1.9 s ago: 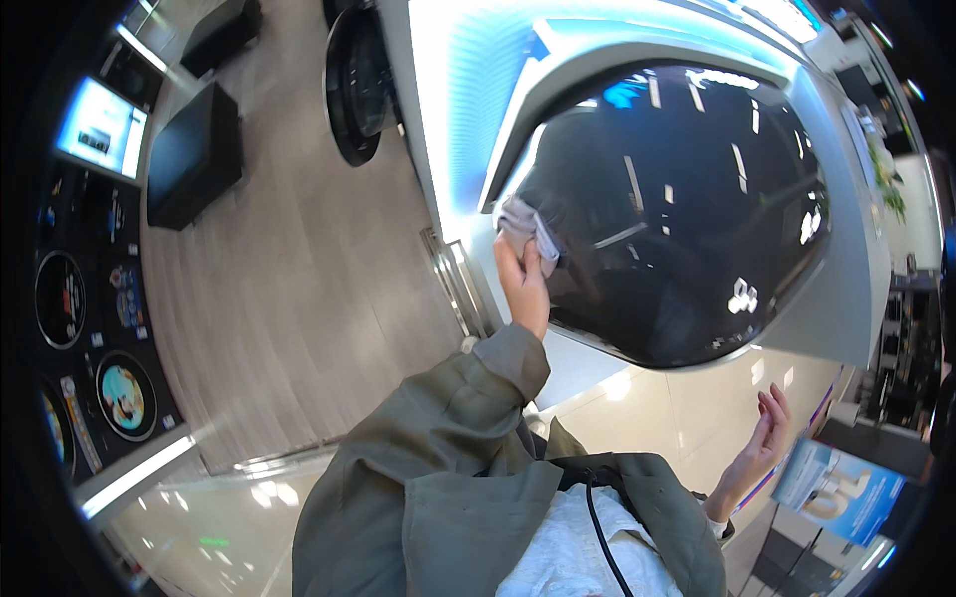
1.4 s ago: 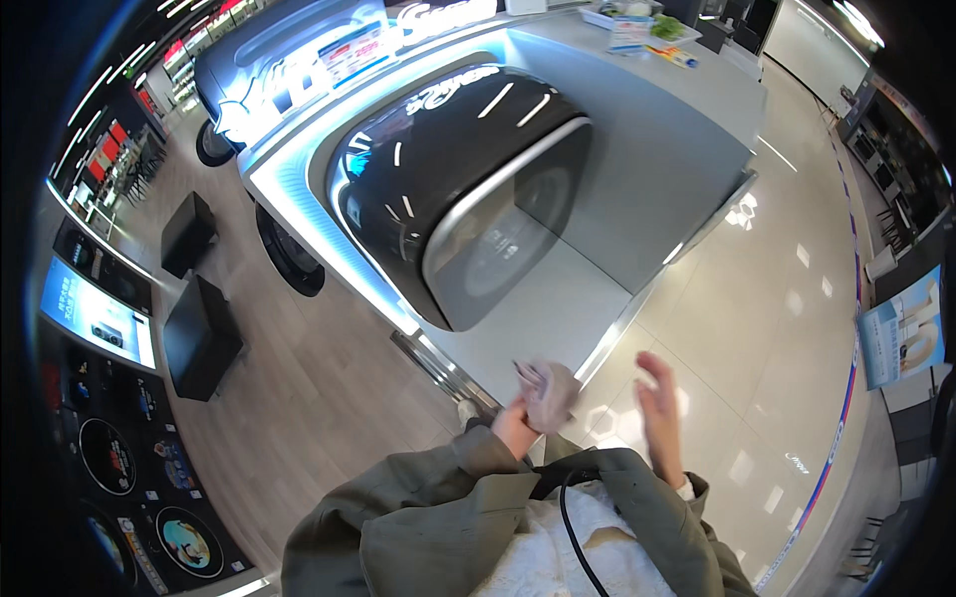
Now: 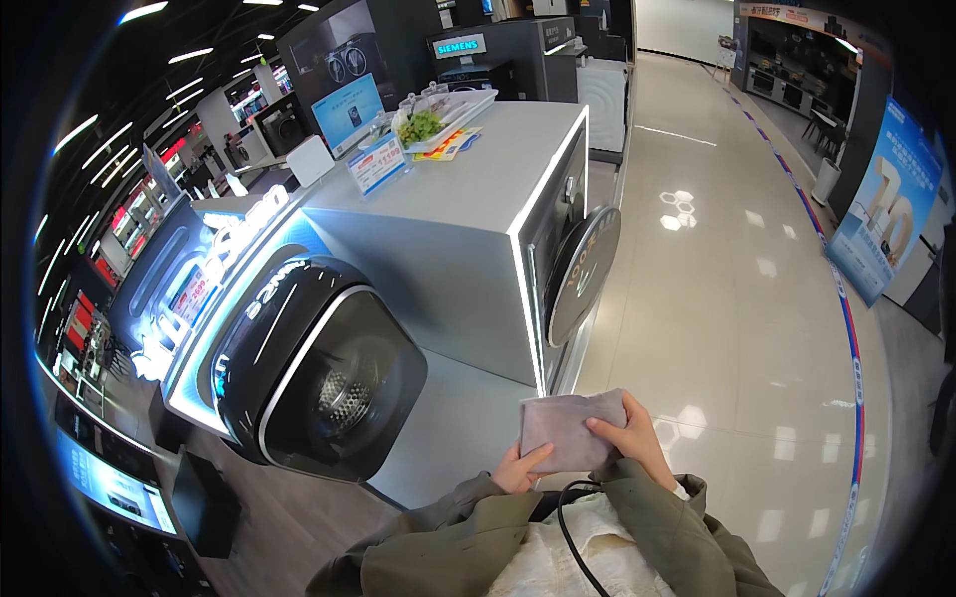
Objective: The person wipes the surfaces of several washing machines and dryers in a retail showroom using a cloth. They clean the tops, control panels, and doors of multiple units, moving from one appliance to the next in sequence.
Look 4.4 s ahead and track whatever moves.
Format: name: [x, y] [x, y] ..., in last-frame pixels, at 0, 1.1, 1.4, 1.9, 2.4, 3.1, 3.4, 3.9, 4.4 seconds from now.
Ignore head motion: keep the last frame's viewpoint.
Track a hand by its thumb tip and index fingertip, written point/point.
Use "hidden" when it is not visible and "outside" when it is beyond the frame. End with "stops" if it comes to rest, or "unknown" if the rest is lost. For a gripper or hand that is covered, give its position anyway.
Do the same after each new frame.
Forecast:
pinkish-gray cleaning cloth: [572, 430] [597, 219] [510, 175] [498, 208] [552, 116] [534, 142] [539, 142] [511, 156] [511, 162]
left hand: [549, 445]/[550, 428] [597, 245]/[553, 231] [517, 202]/[484, 186] [500, 228]/[478, 217] [503, 225]/[484, 213] [512, 202]/[497, 196] [511, 212]/[498, 203] [510, 233]/[498, 216] [508, 229]/[500, 211]
right hand: [591, 423]/[599, 409] [609, 203]/[600, 188] [515, 166]/[503, 135] [523, 244]/[490, 228] [544, 133]/[534, 126] [530, 157]/[519, 149] [527, 160]/[516, 149] [493, 121]/[487, 131] [518, 188]/[495, 172]

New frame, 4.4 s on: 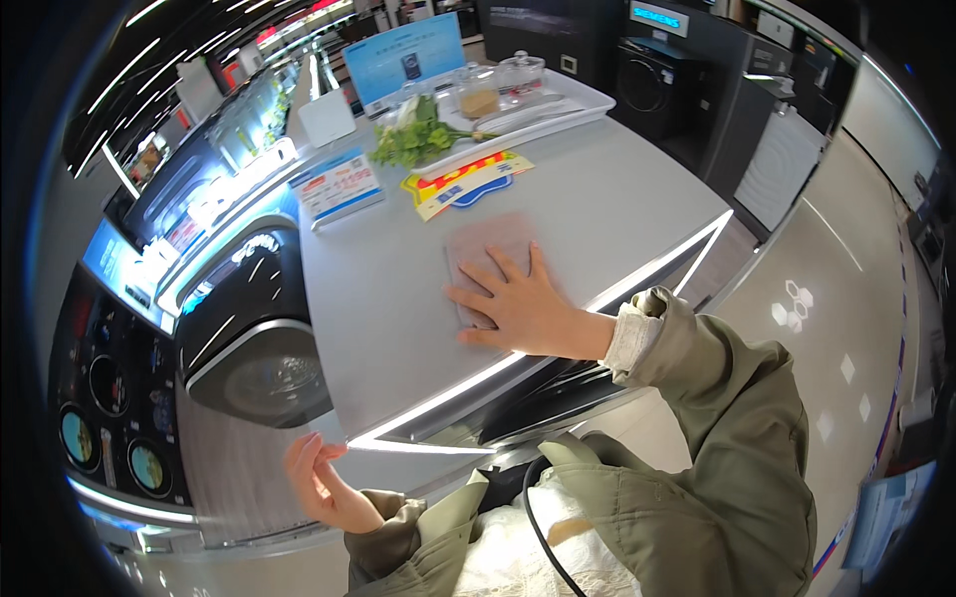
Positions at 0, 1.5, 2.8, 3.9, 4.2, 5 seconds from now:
pinkish-gray cleaning cloth: [496, 276] [456, 320] [350, 274] [659, 208] [606, 235] [691, 520]
left hand: [319, 457]/[317, 434] [335, 459]/[346, 446] [303, 499]/[308, 486] [383, 473]/[399, 461] [433, 499]/[456, 486] [609, 544]/[627, 539]
right hand: [470, 335]/[459, 283] [453, 379]/[427, 346] [349, 306]/[337, 289] [669, 241]/[654, 228] [615, 278]/[599, 268] [748, 504]/[723, 495]

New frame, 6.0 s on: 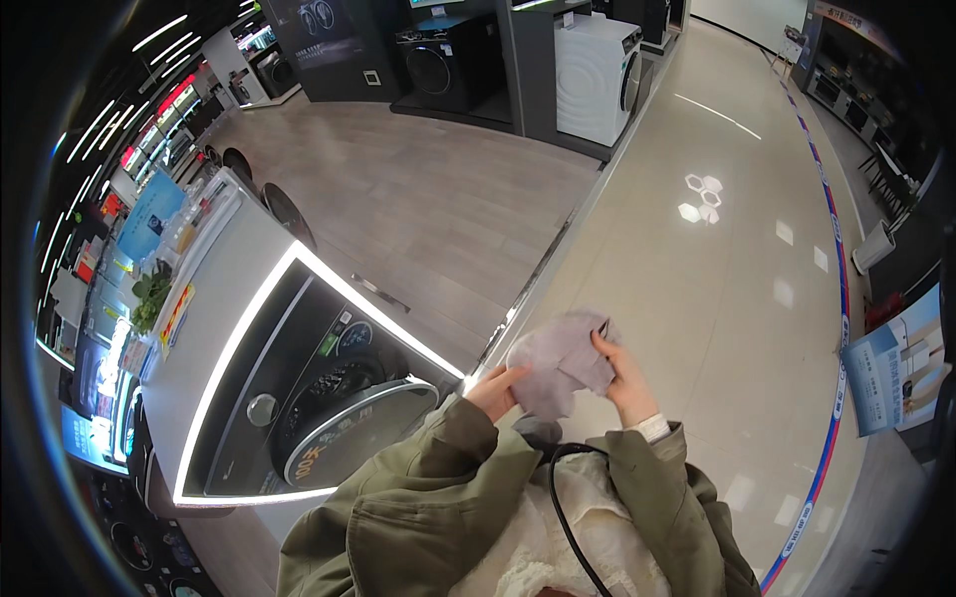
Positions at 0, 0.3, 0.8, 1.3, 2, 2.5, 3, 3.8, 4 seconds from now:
pinkish-gray cleaning cloth: [560, 363] [541, 285] [520, 204] [484, 188] [269, 282] [258, 238] [356, 305] [305, 121] [305, 115]
left hand: [520, 353]/[539, 354] [500, 276]/[507, 275] [506, 218]/[494, 201] [494, 181]/[480, 185] [292, 288]/[260, 277] [273, 236]/[249, 232] [364, 295]/[337, 317] [303, 120]/[301, 128] [303, 113]/[301, 122]
right hand: [592, 330]/[578, 322] [576, 260]/[571, 248] [544, 196]/[522, 191] [509, 152]/[483, 178] [385, 154]/[375, 169] [335, 157]/[331, 173] [333, 169]/[330, 184] [346, 116]/[342, 126] [341, 106]/[337, 115]

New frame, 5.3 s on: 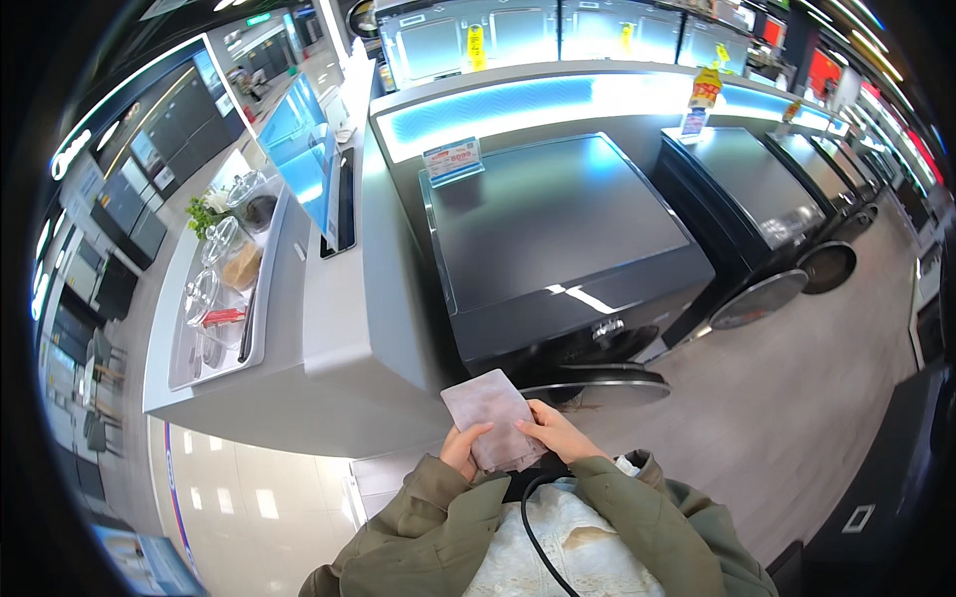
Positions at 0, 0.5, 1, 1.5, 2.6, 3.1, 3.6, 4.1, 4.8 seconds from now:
pinkish-gray cleaning cloth: [493, 419] [529, 344] [485, 284] [517, 276] [506, 260] [639, 225] [475, 312] [682, 260] [582, 298]
left hand: [490, 425]/[491, 407] [535, 349]/[512, 326] [463, 313]/[452, 290] [474, 334]/[454, 315] [471, 335]/[458, 314] [469, 333]/[453, 312] [449, 331]/[427, 320] [452, 329]/[431, 321] [441, 334]/[429, 329]
right hand: [515, 423]/[510, 411] [549, 330]/[545, 310] [478, 287]/[481, 254] [500, 280]/[497, 254] [490, 269]/[486, 243] [627, 223]/[629, 208] [476, 327]/[460, 308] [674, 262]/[673, 244] [589, 317]/[575, 288]

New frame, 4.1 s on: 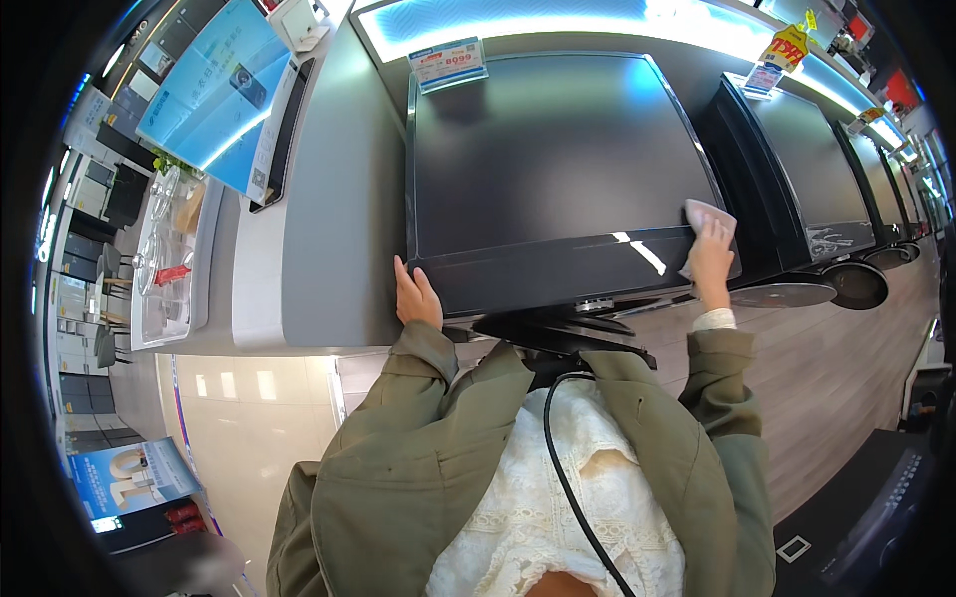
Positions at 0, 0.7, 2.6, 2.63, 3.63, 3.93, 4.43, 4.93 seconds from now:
pinkish-gray cleaning cloth: [710, 239] [577, 256] [522, 147] [543, 141] [502, 133] [637, 131] [544, 174] [539, 175]
left hand: [416, 270]/[396, 256] [404, 274]/[396, 262] [411, 279]/[406, 269] stops
right hand: [699, 239]/[704, 218] [577, 283]/[568, 246] [527, 163]/[517, 135] [550, 156]/[543, 128] [493, 139]/[490, 122] [615, 120]/[617, 112] [576, 120]/[582, 113] [523, 154]/[543, 148]

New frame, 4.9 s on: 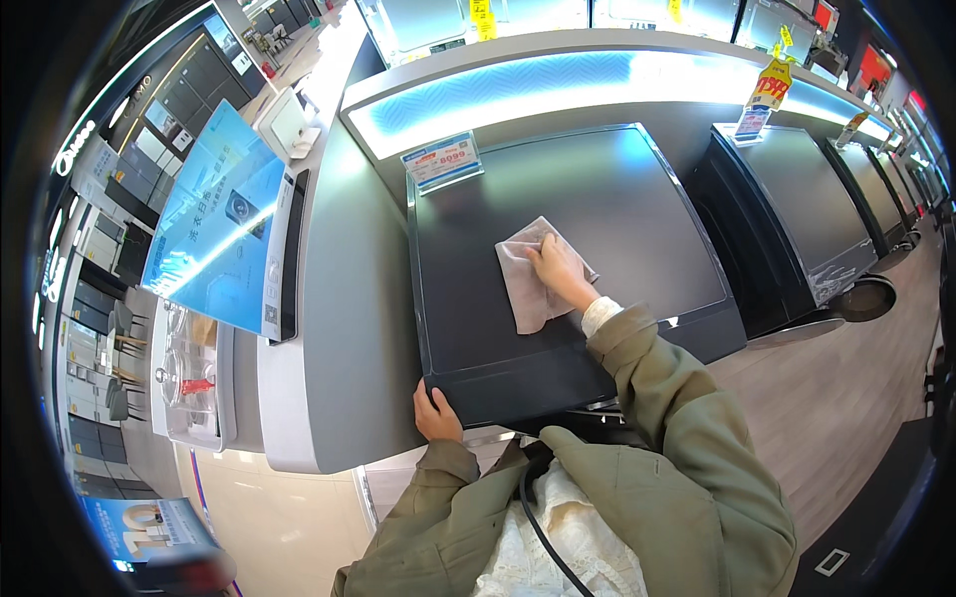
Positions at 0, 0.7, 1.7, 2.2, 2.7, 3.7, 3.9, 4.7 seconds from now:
pinkish-gray cleaning cloth: [541, 273] [539, 274] [546, 263] [530, 177] [542, 240] [548, 172] [551, 179] [552, 352]
right hand: [523, 255]/[543, 245] [527, 281]/[543, 257] [514, 275]/[510, 243] [501, 178]/[502, 156] [519, 249]/[512, 223] [520, 170]/[519, 151] [525, 181]/[524, 162] [527, 367]/[522, 336]

